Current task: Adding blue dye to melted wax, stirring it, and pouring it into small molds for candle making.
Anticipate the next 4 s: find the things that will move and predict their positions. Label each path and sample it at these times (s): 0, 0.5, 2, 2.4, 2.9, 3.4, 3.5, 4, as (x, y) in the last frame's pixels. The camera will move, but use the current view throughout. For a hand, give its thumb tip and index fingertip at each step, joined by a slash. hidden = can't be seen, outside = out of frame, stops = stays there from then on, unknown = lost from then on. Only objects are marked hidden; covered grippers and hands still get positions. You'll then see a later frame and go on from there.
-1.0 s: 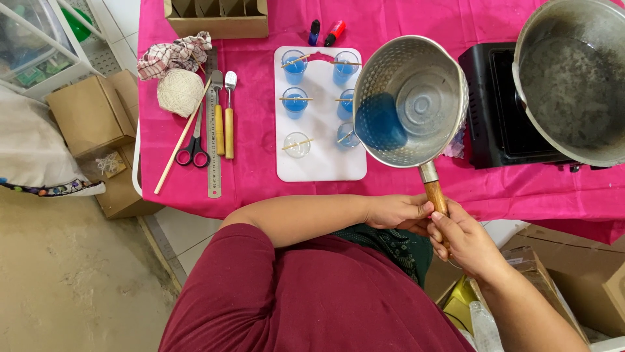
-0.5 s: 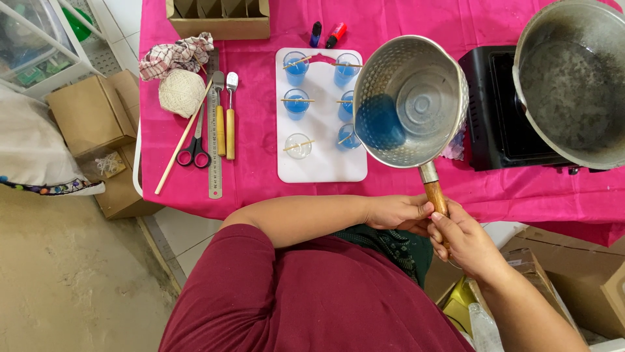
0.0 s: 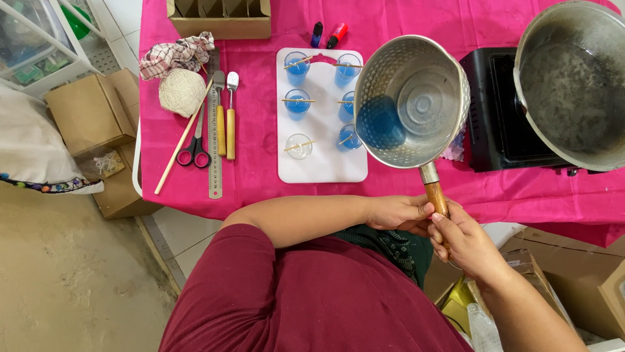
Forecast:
metal saucepan with wooden handle: (411, 104) (411, 103) (339, 111) stops
left hand: (434, 206)/(453, 199) (434, 206)/(453, 200) (391, 203)/(395, 222) (392, 207)/(395, 226) (392, 207)/(390, 227) (391, 205)/(392, 228) (391, 206)/(395, 227) (390, 207)/(401, 224)
right hand: (434, 215)/(426, 211) (433, 216)/(426, 212) (391, 215)/(383, 213) (390, 215)/(385, 218) (389, 216)/(385, 218) (387, 215)/(386, 221) stops

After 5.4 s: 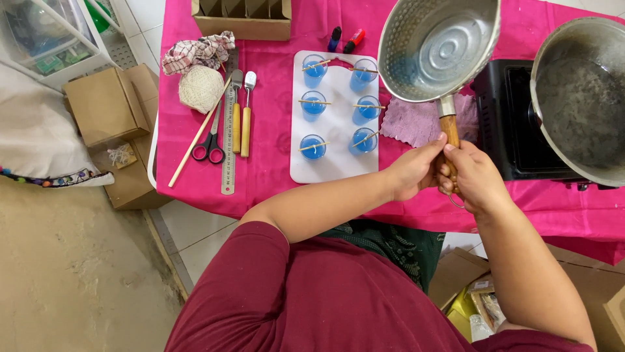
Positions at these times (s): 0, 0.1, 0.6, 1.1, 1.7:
metal saucepan with wooden handle: (438, 46) (434, 45) (422, 41) (419, 39) (415, 37)
left hand: (446, 133)/(453, 157) (443, 130)/(449, 153) (432, 122)/(439, 146) (427, 120)/(435, 143) (425, 119)/(435, 142)
right hand: (445, 146)/(444, 154) (442, 143)/(439, 149) (433, 136)/(430, 142) (431, 133)/(428, 139) (429, 133)/(425, 137)

